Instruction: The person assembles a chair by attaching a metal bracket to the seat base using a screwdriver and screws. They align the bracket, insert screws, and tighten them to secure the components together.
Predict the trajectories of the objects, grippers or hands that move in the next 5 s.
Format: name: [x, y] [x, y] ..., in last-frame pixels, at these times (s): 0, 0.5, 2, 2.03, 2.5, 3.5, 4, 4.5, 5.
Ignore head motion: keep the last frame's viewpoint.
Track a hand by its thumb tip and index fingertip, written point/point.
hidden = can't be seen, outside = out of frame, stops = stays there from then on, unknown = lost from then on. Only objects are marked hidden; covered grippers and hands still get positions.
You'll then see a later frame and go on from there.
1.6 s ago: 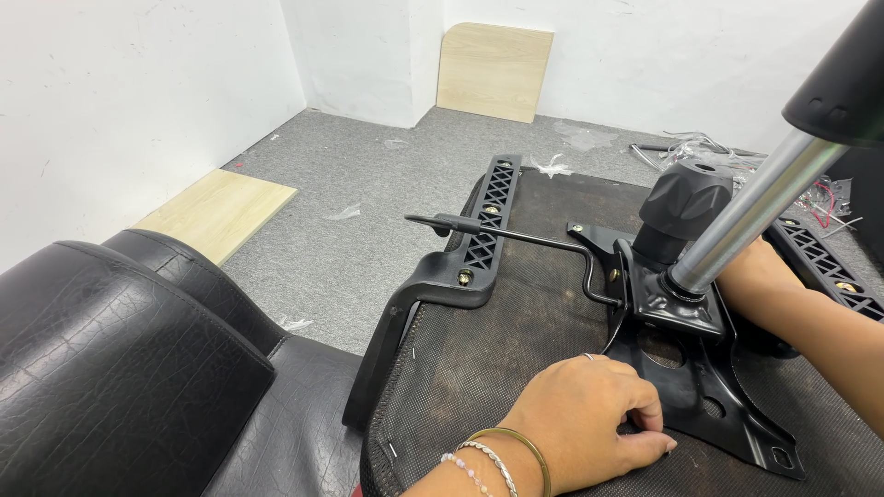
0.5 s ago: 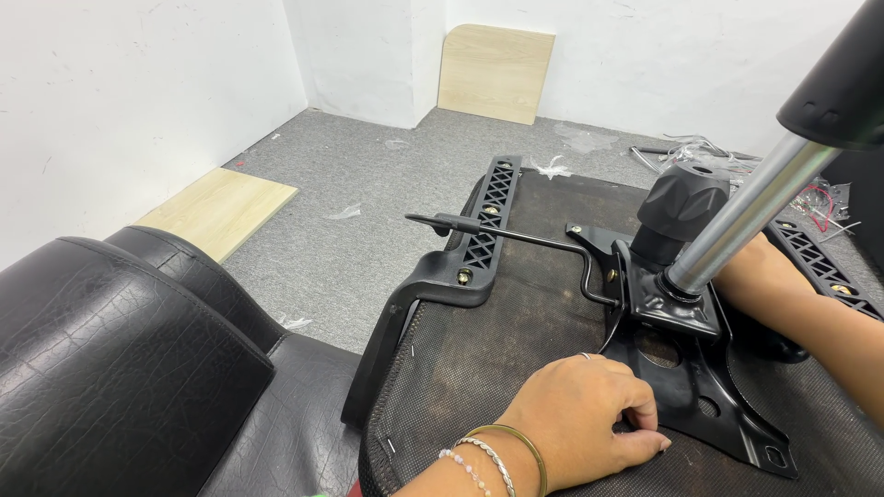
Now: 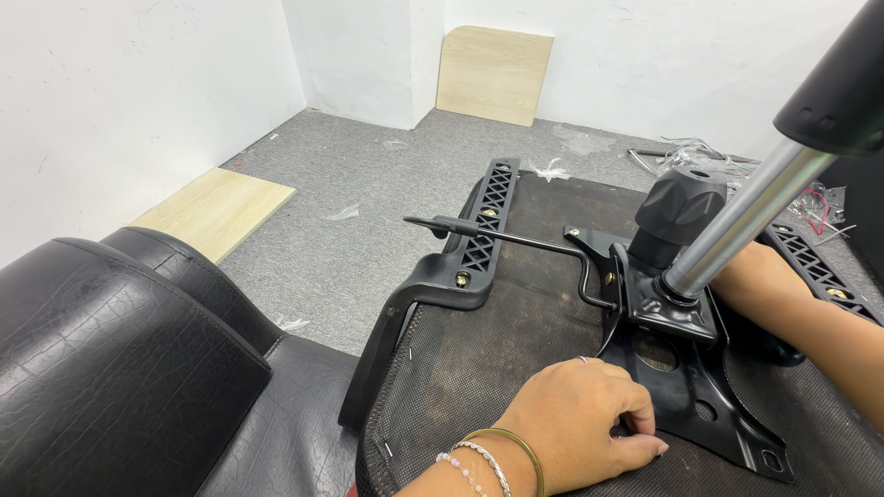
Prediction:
right hand: [704, 268]/[696, 260] [701, 264]/[701, 255] [699, 262]/[695, 253] [700, 263]/[695, 253] [701, 263]/[713, 254] [700, 261]/[708, 256] [701, 256]/[711, 253] [711, 253]/[712, 250] [709, 255]/[708, 246]

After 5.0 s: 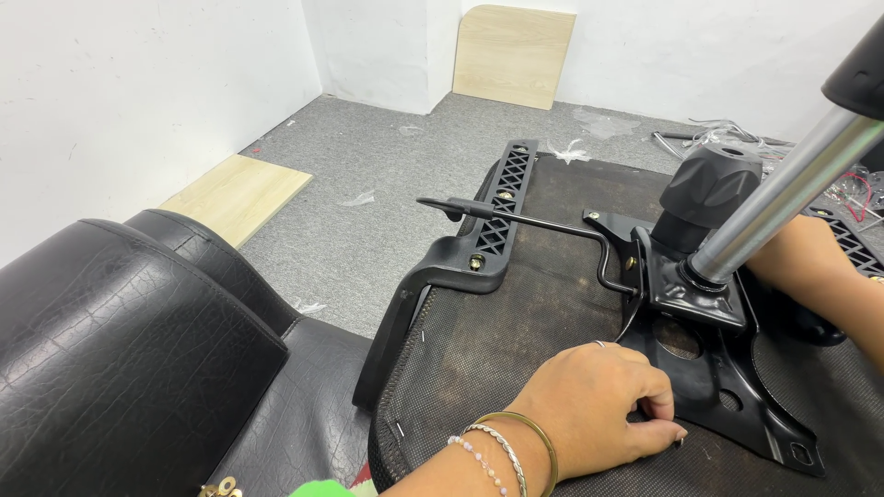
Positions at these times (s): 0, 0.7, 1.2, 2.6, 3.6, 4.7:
black-handled screwdriver: [791, 316] [791, 316] [791, 316] [791, 316] [799, 300] [693, 118]
long brass screw: hidden hidden [758, 263] [771, 351] [676, 472] [676, 472]
left hand: [678, 439]/[648, 431] [678, 437]/[646, 429] [675, 423]/[649, 408] [625, 371]/[621, 366] [634, 389]/[626, 387] [613, 345]/[605, 334]
right hand: [734, 242]/[733, 233] [751, 236]/[762, 241] [771, 259]/[773, 259] [801, 308]/[795, 302] [803, 361]/[845, 332] [740, 165]/[729, 115]

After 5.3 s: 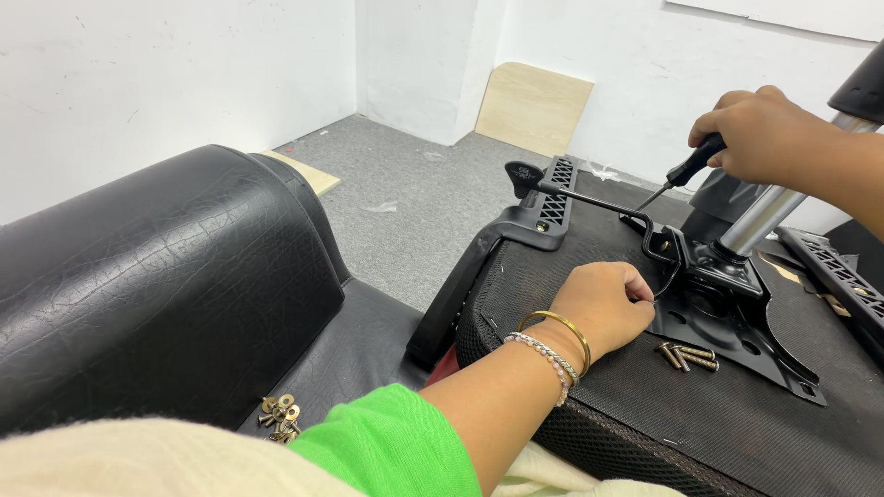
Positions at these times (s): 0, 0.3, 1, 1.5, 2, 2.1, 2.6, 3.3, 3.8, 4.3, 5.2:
black-handled screwdriver: [687, 170] [687, 168] [688, 168] [682, 152] [683, 151] [682, 151] [680, 152] [679, 151] [682, 150] [680, 151] [674, 146]
right hand: [715, 169]/[701, 149] [715, 168]/[703, 145] [716, 161]/[708, 142] [705, 131]/[739, 88] [707, 120]/[727, 87] [704, 119]/[726, 84] [702, 122]/[723, 82] [706, 116]/[726, 71] [707, 107]/[732, 89] [701, 109]/[728, 90] [702, 113]/[700, 86]

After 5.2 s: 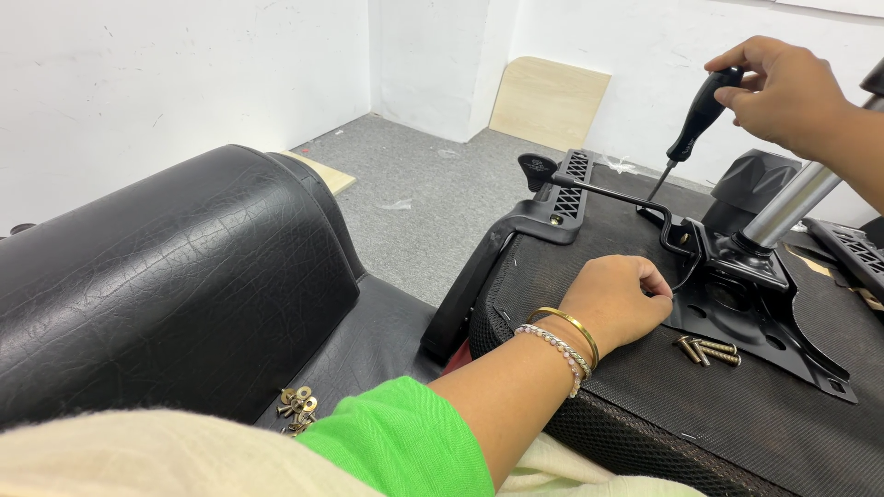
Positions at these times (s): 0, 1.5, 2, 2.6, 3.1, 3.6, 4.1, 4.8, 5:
black-handled screwdriver: [689, 134] [689, 138] [676, 124] [664, 138] stops
left hand: [663, 301]/[658, 303] [665, 301]/[662, 303] [657, 299]/[651, 299] [643, 284]/[631, 291] [650, 282]/[640, 287] stops
right hand: [718, 99]/[716, 72] [708, 100]/[741, 63] [690, 84]/[714, 46] [672, 96]/[679, 72] [684, 91]/[689, 74] [684, 93]/[692, 80] [689, 98]/[700, 78] [689, 102]/[683, 82] [673, 112]/[680, 87]

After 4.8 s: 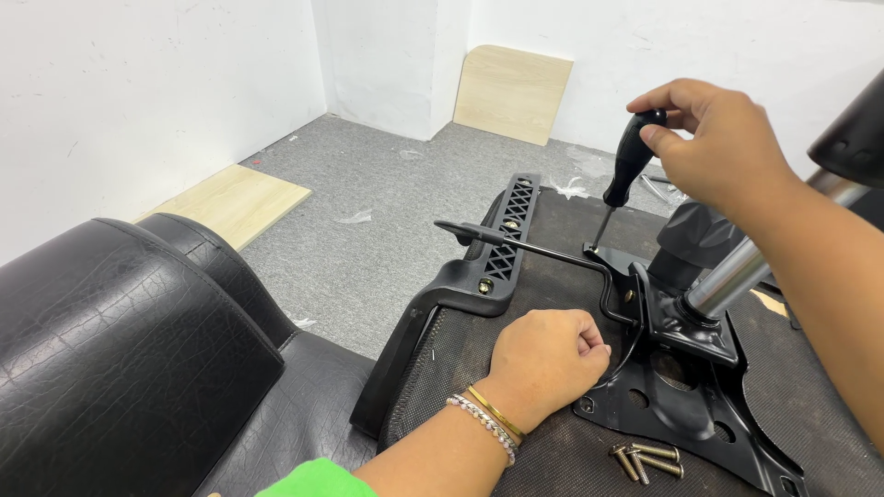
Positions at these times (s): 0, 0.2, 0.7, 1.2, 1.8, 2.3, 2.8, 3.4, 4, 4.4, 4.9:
right hand: [640, 138]/[632, 114] [621, 152]/[628, 122] [622, 157]/[632, 128] [625, 158]/[641, 129] [633, 154]/[637, 127] [641, 154]/[637, 122] [644, 157]/[635, 123] [631, 162]/[627, 124] [633, 154]/[647, 112] [627, 151]/[637, 110] [624, 151]/[625, 112]

